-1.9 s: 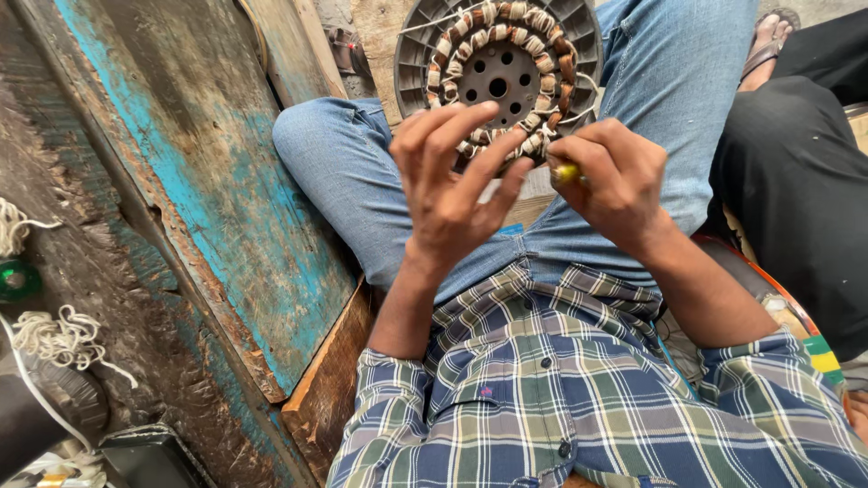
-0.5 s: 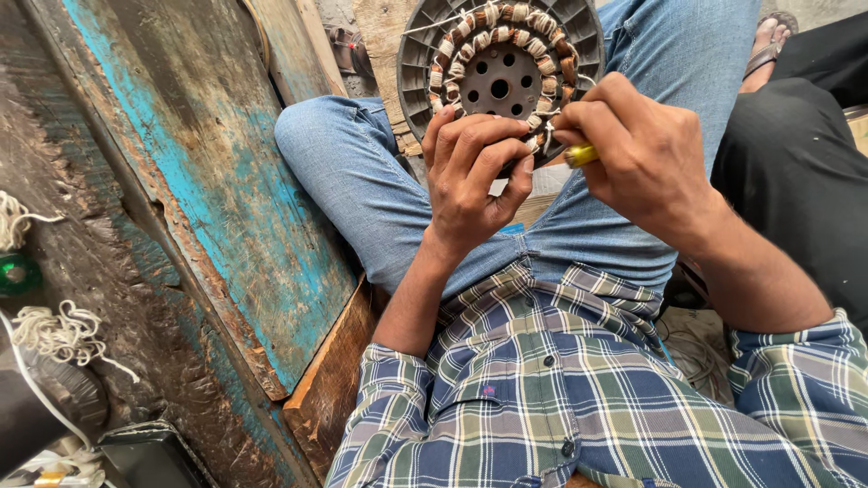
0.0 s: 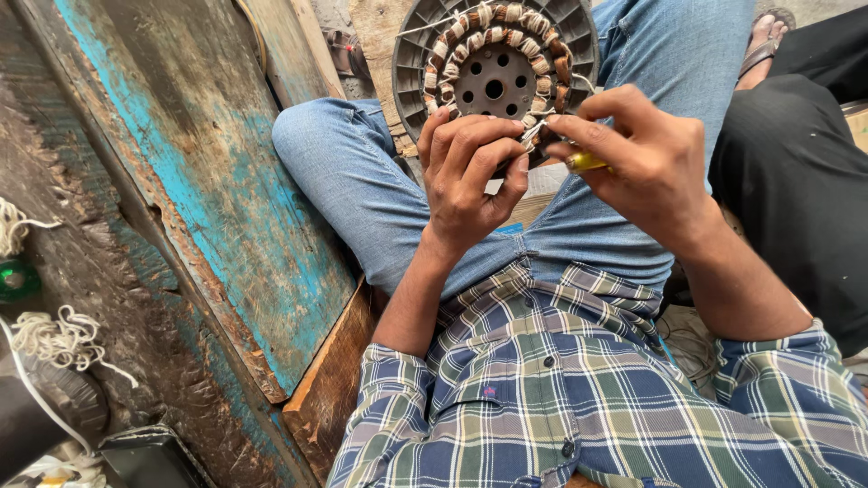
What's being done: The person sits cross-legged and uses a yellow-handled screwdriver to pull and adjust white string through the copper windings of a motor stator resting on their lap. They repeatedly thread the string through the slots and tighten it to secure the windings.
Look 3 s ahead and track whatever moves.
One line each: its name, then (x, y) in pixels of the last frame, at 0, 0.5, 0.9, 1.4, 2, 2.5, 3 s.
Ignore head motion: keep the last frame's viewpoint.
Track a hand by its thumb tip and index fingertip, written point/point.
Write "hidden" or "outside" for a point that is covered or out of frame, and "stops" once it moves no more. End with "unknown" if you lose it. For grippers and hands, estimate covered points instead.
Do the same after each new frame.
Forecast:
yellow-handled screwdriver: (585, 161) (593, 143) (648, 134) (669, 138) (762, 152) (843, 134) (774, 198)
white lacing string: (538, 127) (541, 128) (570, 133) (579, 135) (609, 140) (641, 138) (610, 141)
left hand: (522, 151)/(517, 150) (522, 151)/(517, 150) (524, 150)/(518, 151) (526, 150)/(519, 150) (538, 143)/(533, 128) (549, 138)/(545, 116) (537, 83)/(532, 74)
right hand: (557, 149)/(565, 119) (554, 138)/(574, 118) (608, 143)/(603, 138) (609, 157)/(610, 149) (682, 168)/(664, 160) (804, 147)/(748, 127) (699, 224)/(669, 197)

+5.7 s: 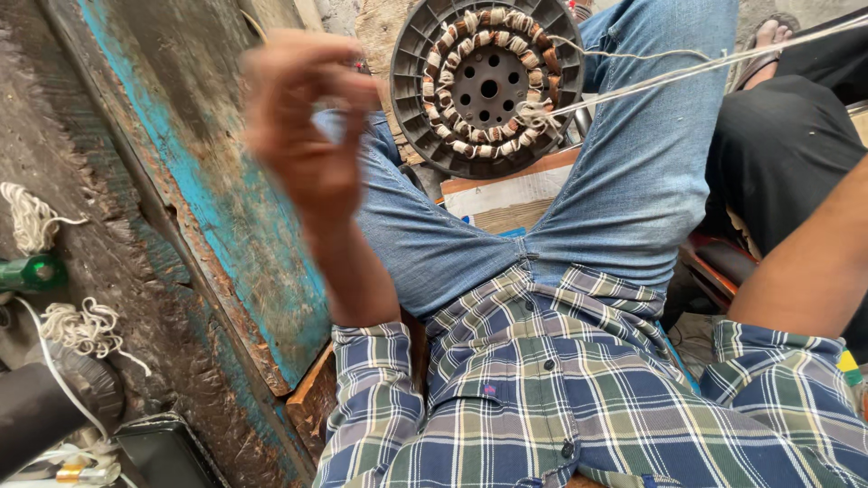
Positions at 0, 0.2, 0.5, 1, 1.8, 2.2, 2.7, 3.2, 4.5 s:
yellow-handled screwdriver: hidden hidden hidden (572, 144) (594, 137) (584, 145) (694, 102) (704, 224) (269, 244)
white lacing string: hidden (661, 82) (672, 89) (664, 88) (655, 84) (672, 75) (597, 107) (599, 184) (570, 106)
motor stator with copper windings: (488, 88) (488, 88) (490, 66) (490, 64) (493, 62) (495, 58) (491, 63) (493, 62) (497, 79)
left hand: (382, 81)/(368, 58) (555, 125)/(546, 90) (542, 130)/(535, 117) (535, 127)/(524, 115) (541, 133)/(538, 107) (548, 122)/(544, 103) (545, 120)/(535, 110) (554, 131)/(553, 110) (587, 161)/(585, 145)

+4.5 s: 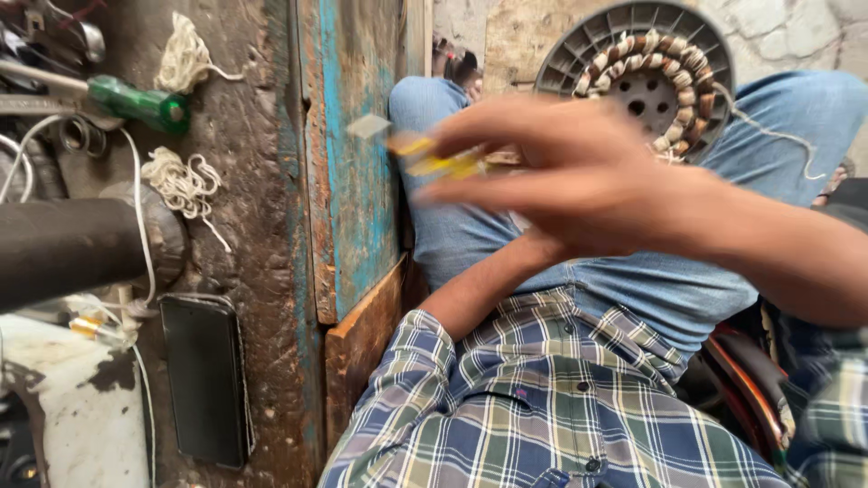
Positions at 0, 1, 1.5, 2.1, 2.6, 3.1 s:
yellow-handled screwdriver: (437, 161) (208, 253) stops
white lacing string: (670, 157) (712, 209) (709, 210) (704, 210) (701, 202) (732, 157)
large metal scissors: hidden outside outside outside (773, 230) (749, 238)
left hand: (665, 213)/(671, 197) (698, 223)/(707, 206) (691, 218)/(691, 195) (652, 213)/(652, 199) (628, 146)/(635, 129) (795, 115)/(824, 88)
right hand: (480, 280)/(442, 193) (256, 182)/(220, 156) unknown

